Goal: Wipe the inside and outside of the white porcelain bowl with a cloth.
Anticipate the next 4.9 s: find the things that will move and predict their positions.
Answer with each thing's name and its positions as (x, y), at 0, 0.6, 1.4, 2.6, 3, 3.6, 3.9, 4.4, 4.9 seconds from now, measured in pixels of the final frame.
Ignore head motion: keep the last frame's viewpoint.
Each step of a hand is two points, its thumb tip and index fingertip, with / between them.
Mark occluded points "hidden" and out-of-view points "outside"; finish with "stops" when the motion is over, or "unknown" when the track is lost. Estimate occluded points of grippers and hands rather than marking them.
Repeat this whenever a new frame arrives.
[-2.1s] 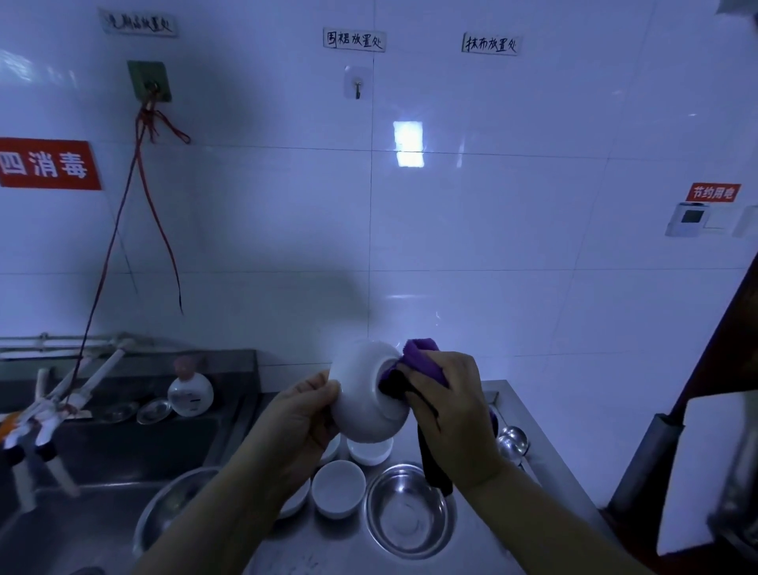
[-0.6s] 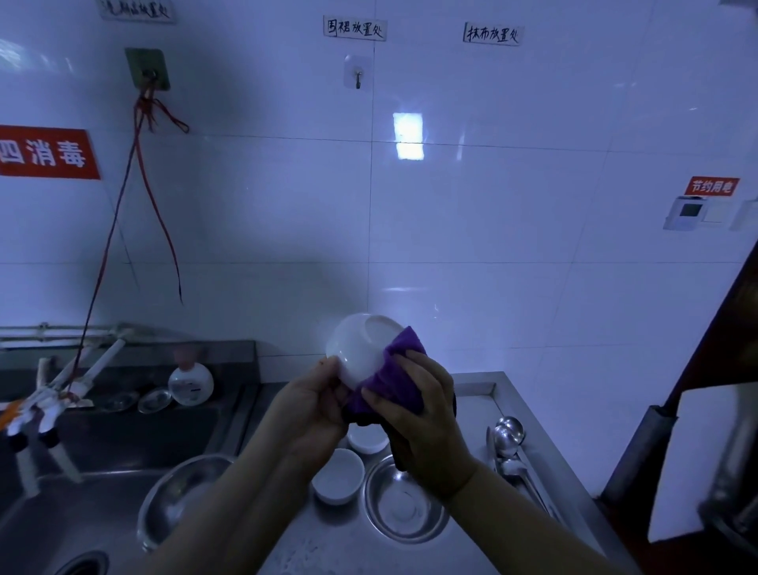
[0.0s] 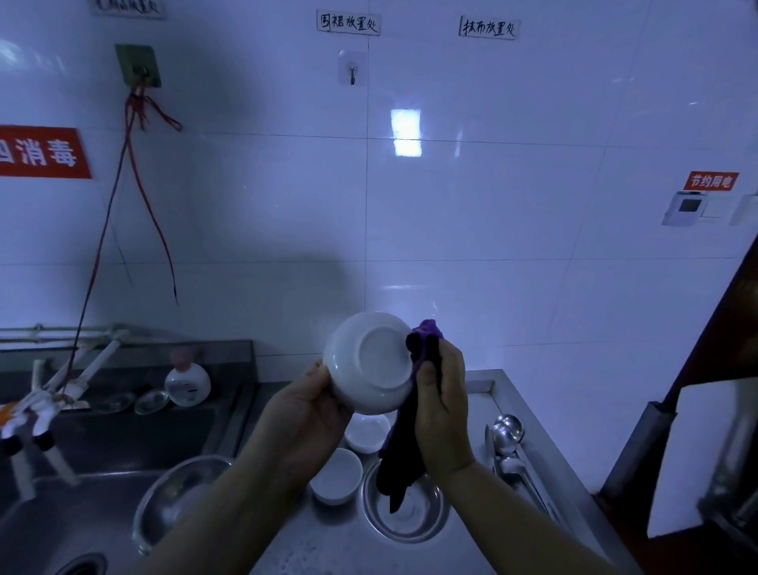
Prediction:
white porcelain bowl: (370, 362) (372, 397) (401, 398) (269, 468) (183, 498) (189, 496) stops
white porcelain bowl: (285, 480) (285, 480) (285, 480) (285, 480) (285, 480) (285, 480) (285, 480) (285, 480) (284, 502)
purple cloth: (411, 409) (402, 370) (459, 398) (382, 479) (356, 487) (320, 497) (322, 497) (357, 487) (395, 515)
left hand: (335, 365)/(359, 349) (359, 376)/(381, 371) (402, 380)/(415, 357) (264, 485)/(274, 471) (180, 499)/(186, 512) outside/(167, 557) outside/(173, 543) (286, 496)/(285, 497) (284, 511)/(281, 511)
right hand: (423, 359)/(417, 339) (398, 348)/(384, 336) (424, 399)/(422, 344) (358, 428)/(351, 424) unknown

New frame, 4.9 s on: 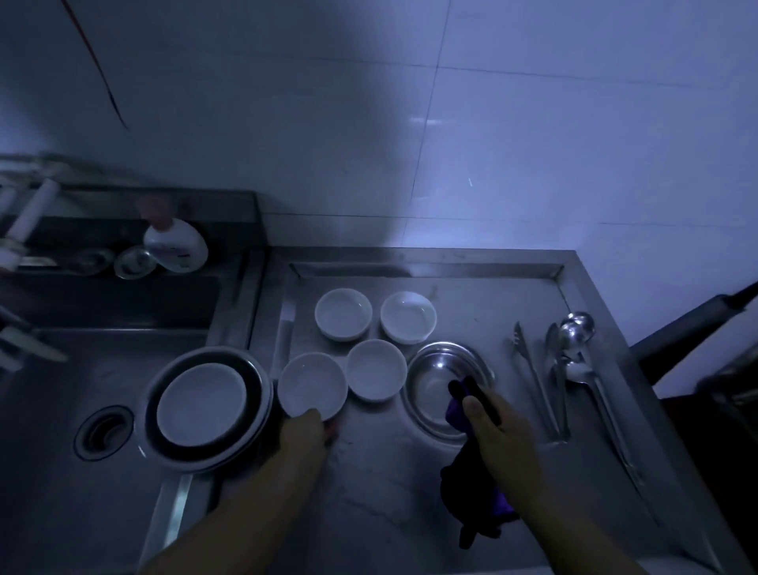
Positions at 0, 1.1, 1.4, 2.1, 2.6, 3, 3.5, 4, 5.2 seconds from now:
white porcelain bowl: (313, 387) (541, 339) (499, 329) (458, 339) (477, 356) (451, 421) (475, 338) (496, 299) (467, 349)
purple cloth: (474, 467) (746, 495) (745, 389) (560, 501) (596, 480) (567, 513) (583, 499) (592, 435) (561, 456)
left hand: (318, 416)/(313, 410) (757, 474)/(700, 394) (592, 391)/(583, 400) (511, 393)/(519, 416) (578, 424)/(541, 423) (607, 510)/(538, 460) (498, 422)/(532, 414) (549, 407)/(527, 333) (516, 445)/(558, 348)
right hand: (464, 400)/(458, 393) (734, 394)/(746, 342) (655, 439)/(722, 375) (497, 568)/(481, 508) (483, 528)/(461, 494) (505, 541)/outside (472, 543)/(471, 506) (528, 460)/(517, 427) (517, 500)/(470, 474)

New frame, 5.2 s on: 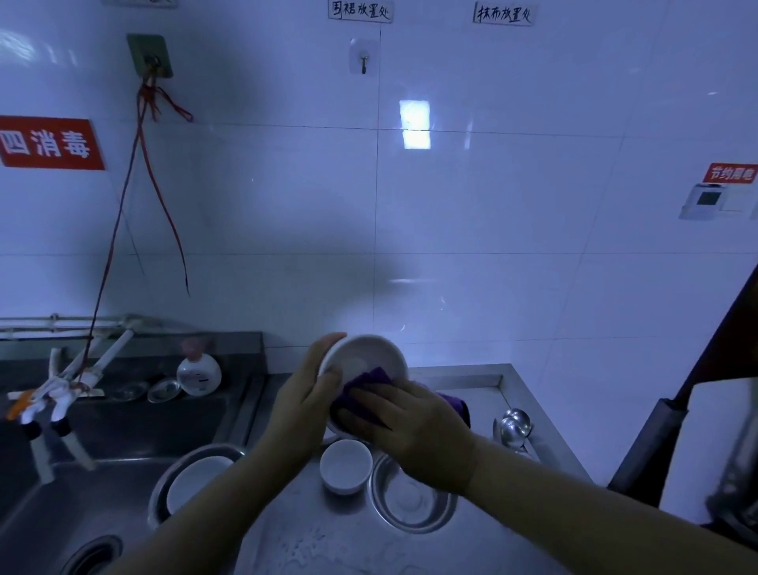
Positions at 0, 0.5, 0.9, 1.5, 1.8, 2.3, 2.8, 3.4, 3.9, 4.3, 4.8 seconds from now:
white porcelain bowl: (362, 382) (361, 398) (354, 407) (373, 416) (364, 418) (379, 382) (397, 378) (373, 355) (373, 354) (362, 346) (365, 360)
purple cloth: (377, 397) (379, 388) (362, 422) (432, 473) (421, 439) (403, 386) (416, 412) (394, 375) (411, 380) (410, 376) (388, 376)
left hand: (338, 370)/(350, 340) (347, 379)/(370, 355) (345, 378)/(368, 363) (356, 443)/(371, 402) (343, 434)/(344, 432) (363, 393)/(381, 380) (389, 394)/(396, 379) (346, 356)/(368, 341) (348, 358)/(366, 345) (339, 349)/(355, 337) (344, 352)/(362, 345)
right hand: (361, 420)/(339, 405) (360, 403)/(341, 382) (359, 443)/(334, 434) (392, 454)/(366, 435) (395, 434)/(372, 377) (389, 380)/(387, 342) (412, 326)/(390, 321) (393, 359)/(389, 332) (410, 354)/(404, 326) (411, 352)/(401, 327) (364, 396)/(357, 370)

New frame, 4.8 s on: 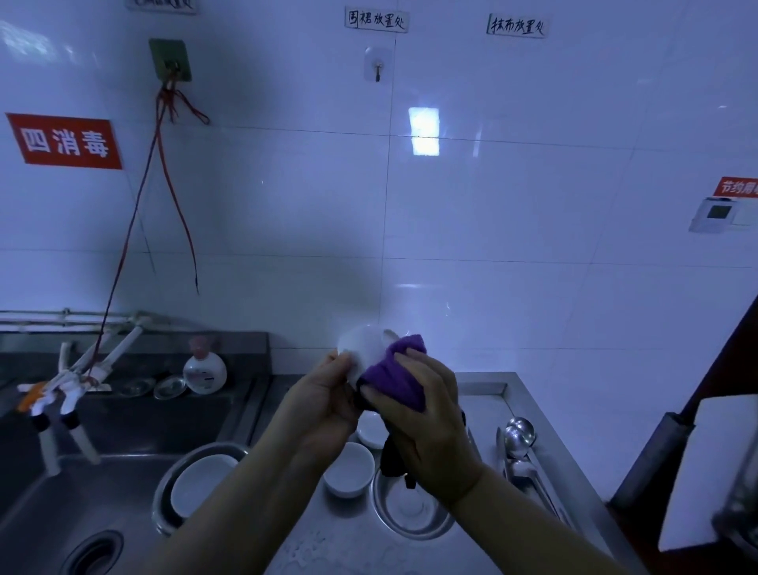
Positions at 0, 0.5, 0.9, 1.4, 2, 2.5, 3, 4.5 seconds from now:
white porcelain bowl: (374, 363) (379, 361) (383, 360) (375, 403) (316, 413) (206, 442) (198, 469) (208, 476)
purple cloth: (397, 379) (407, 388) (415, 427) (412, 422) (343, 457) (319, 511) (322, 540) (460, 492)
left hand: (354, 354)/(371, 348) (354, 355)/(379, 354) (351, 359)/(371, 351) (347, 387)/(369, 381) (277, 406)/(295, 402) (190, 442)/(188, 452) (158, 539)/(169, 518) (338, 478)/(331, 475)
right hand: (373, 398)/(366, 372) (370, 405)/(371, 388) (433, 377)/(425, 351) (404, 355)/(379, 345) (350, 374)/(328, 368) (319, 439)/(299, 434) (328, 470)/(312, 463) (445, 445)/(434, 438)

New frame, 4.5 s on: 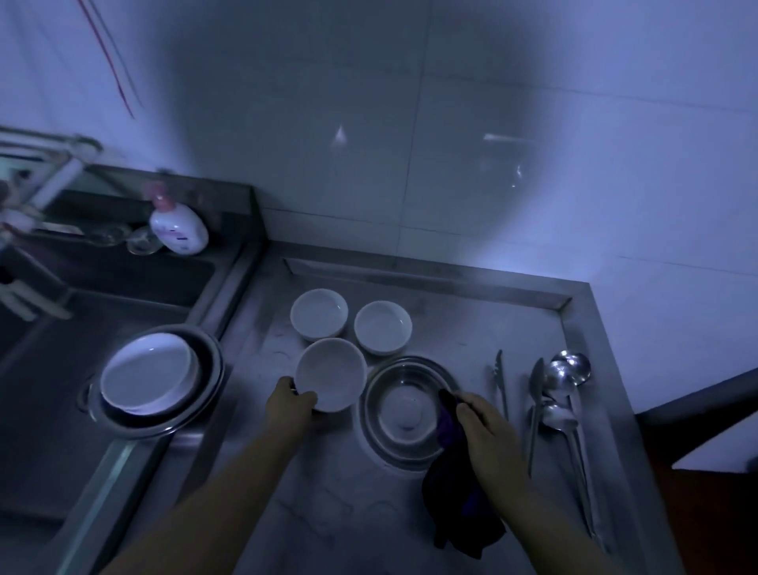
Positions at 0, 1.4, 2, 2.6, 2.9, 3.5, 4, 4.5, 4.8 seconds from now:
white porcelain bowl: (330, 375) (203, 314) (225, 381) (220, 388) (240, 290) (249, 297) (227, 411) (269, 302) (243, 362)
purple cloth: (459, 484) (251, 354) (260, 394) (217, 441) (208, 396) (238, 391) (244, 439) (250, 379) (250, 394)
left hand: (310, 401)/(303, 394) (87, 283)/(134, 298) (128, 340)/(175, 331) (136, 353)/(196, 340) (144, 315)/(129, 269) (172, 340)/(129, 269) (153, 394)/(248, 358) (135, 321)/(168, 243) (136, 337)/(234, 295)
right hand: (457, 405)/(442, 398) (169, 386)/(193, 338) (259, 420)/(206, 403) (209, 464)/(157, 452) (142, 398)/(157, 347) (171, 402)/(171, 362) (236, 460)/(173, 461) (202, 393)/(186, 351) (239, 412)/(192, 396)

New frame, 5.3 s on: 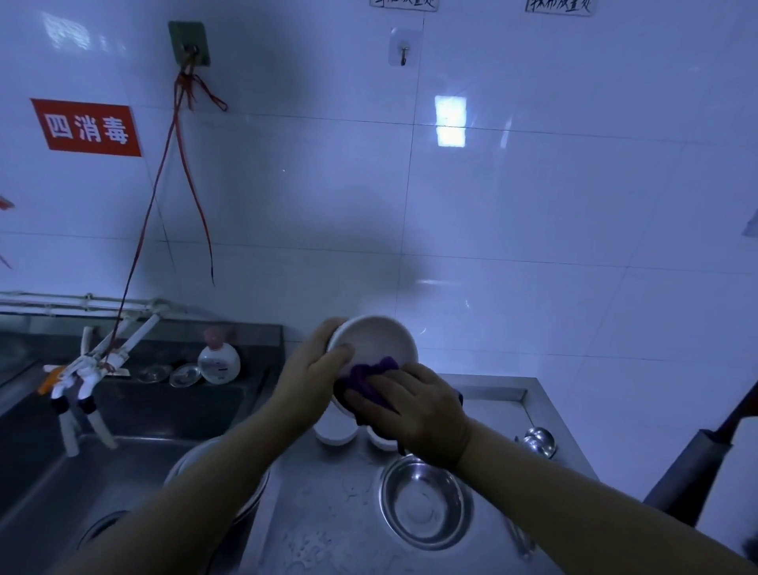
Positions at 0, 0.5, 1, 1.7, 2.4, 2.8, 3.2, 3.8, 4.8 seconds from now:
white porcelain bowl: (372, 364) (374, 345) (356, 385) (353, 398) (365, 393) (386, 361) (387, 372) (373, 352) (383, 363)
purple cloth: (372, 385) (371, 389) (365, 384) (365, 417) (425, 393) (390, 353) (409, 399) (403, 384) (413, 391)
left hand: (351, 348)/(365, 331) (353, 345)/(357, 321) (344, 365)/(364, 346) (349, 371)/(366, 365) (346, 413)/(348, 413) (374, 390)/(389, 368) (379, 385)/(393, 366) (348, 361)/(367, 342) (361, 366)/(378, 354)
right hand: (356, 399)/(346, 382) (348, 388)/(348, 365) (367, 409)/(345, 378) (358, 431)/(345, 421) (422, 370)/(414, 331) (377, 371)/(368, 347) (400, 317)/(383, 311) (404, 355)/(402, 329) (423, 313)/(402, 304)

